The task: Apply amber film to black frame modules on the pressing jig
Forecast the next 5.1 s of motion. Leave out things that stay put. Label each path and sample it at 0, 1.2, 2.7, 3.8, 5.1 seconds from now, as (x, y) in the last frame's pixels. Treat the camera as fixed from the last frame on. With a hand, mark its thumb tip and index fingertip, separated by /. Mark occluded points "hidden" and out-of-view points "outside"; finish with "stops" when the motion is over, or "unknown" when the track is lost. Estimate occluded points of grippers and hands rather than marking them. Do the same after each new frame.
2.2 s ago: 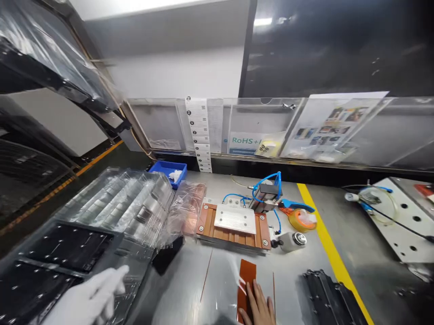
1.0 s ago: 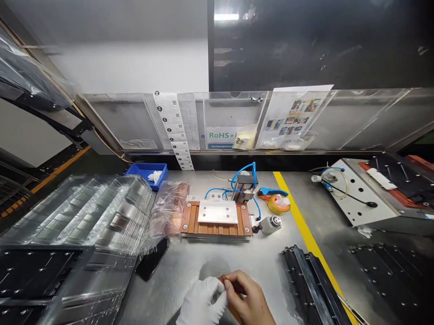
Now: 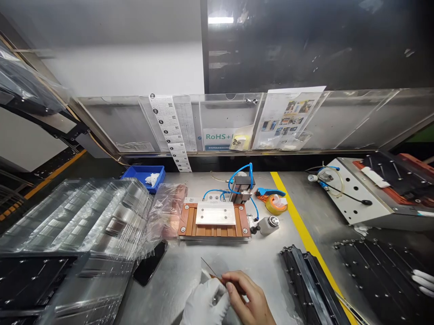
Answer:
amber film sheet: (218, 277) (271, 277) (219, 223) (216, 214) (215, 215)
left hand: (229, 290)/(230, 295) (192, 279)/(184, 296) (201, 216)/(197, 225) (198, 209)/(194, 214) (198, 209)/(196, 216)
right hand: (229, 282)/(221, 282) (300, 256)/(294, 254) (236, 214)/(243, 227) (231, 207)/(241, 212) (227, 247)/(220, 241)

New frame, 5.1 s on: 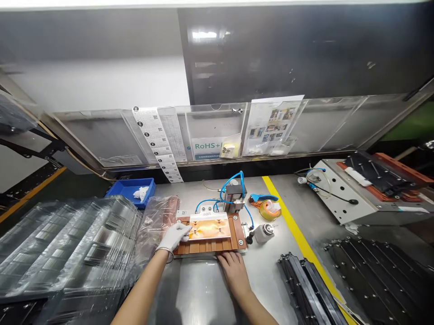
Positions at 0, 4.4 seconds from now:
left hand: (191, 224)/(189, 232) (209, 248)/(212, 236)
right hand: (224, 263)/(216, 256) (251, 249)/(247, 243)

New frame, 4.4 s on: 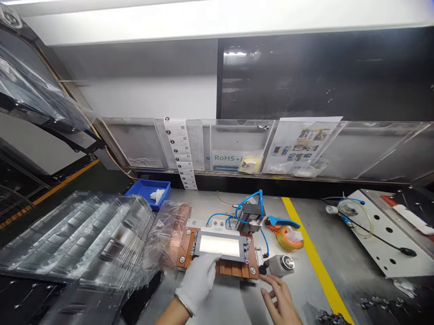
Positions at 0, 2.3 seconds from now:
black frame module: (220, 246) (220, 317)
left hand: (219, 270)/(223, 256) outside
right hand: (266, 283)/(260, 273) outside/(241, 319)

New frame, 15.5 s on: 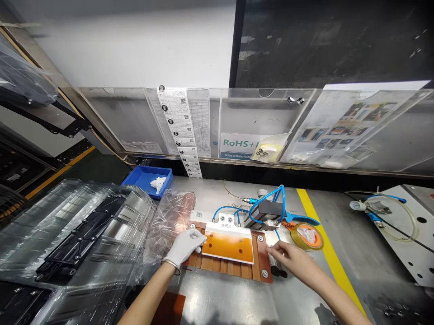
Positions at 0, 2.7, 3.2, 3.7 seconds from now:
black frame module: hidden (232, 297) (228, 262) (230, 252)
left hand: (207, 237)/(202, 241) (230, 309)/(223, 301) (222, 281)/(224, 275) (231, 280)/(234, 268)

